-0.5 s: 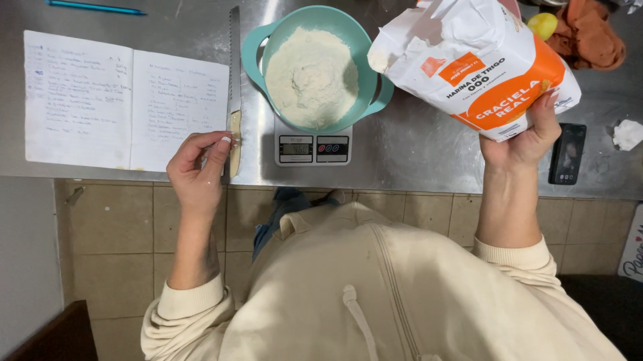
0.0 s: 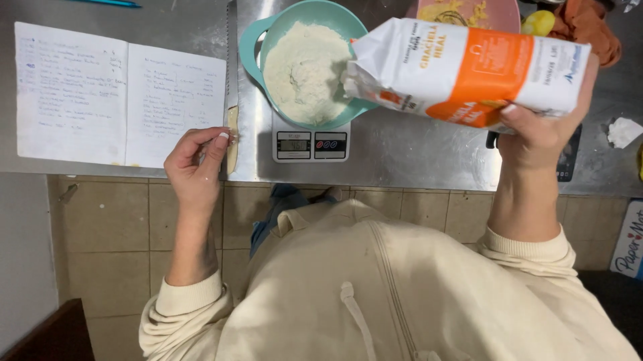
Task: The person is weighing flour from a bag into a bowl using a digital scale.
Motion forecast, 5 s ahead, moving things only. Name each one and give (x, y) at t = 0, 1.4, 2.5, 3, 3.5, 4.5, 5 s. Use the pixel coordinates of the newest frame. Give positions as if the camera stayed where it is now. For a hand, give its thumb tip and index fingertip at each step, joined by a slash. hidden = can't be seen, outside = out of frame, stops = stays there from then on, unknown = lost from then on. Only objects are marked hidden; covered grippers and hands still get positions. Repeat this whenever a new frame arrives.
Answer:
white and orange flour bag: (467, 72) (487, 59) (455, 60) (468, 50) (462, 54) (468, 49) (472, 76)
left hand: (223, 139)/(222, 133) (219, 137)/(218, 131) (221, 138)/(222, 133) (221, 139)/(222, 133) (222, 138)/(223, 133) (326, 173)/(328, 167) (160, 132)/(168, 133)
right hand: (506, 108)/(554, 55) (565, 82)/(556, 48) (490, 117)/(548, 50) (488, 96)/(556, 33) (492, 90)/(557, 28) (504, 77)/(553, 15) (547, 100)/(528, 63)

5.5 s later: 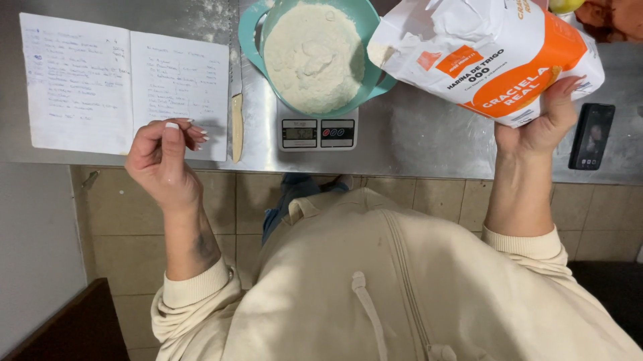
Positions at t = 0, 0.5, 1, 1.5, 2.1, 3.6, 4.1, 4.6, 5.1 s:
white and orange flour bag: (487, 58) (471, 67) (455, 100) (467, 66) (423, 60) (475, 58) (482, 64) (485, 59) (505, 50)
left hand: (170, 126)/(179, 126) (190, 123)/(195, 125) (219, 104)/(224, 104) (311, 99)/(299, 83) (317, 73)/(316, 61) (300, 27)/(308, 26) (348, 70)/(383, 60) (334, 71)/(351, 69) (327, 41)/(347, 33)
right hand: (578, 82)/(550, 48) (557, 96)/(510, 52) (535, 124)/(500, 88) (546, 85)/(553, 30) (489, 72)/(495, 25) (564, 89)/(521, 37) (578, 93)/(544, 46) (585, 93)/(552, 46) (597, 87)/(549, 30)

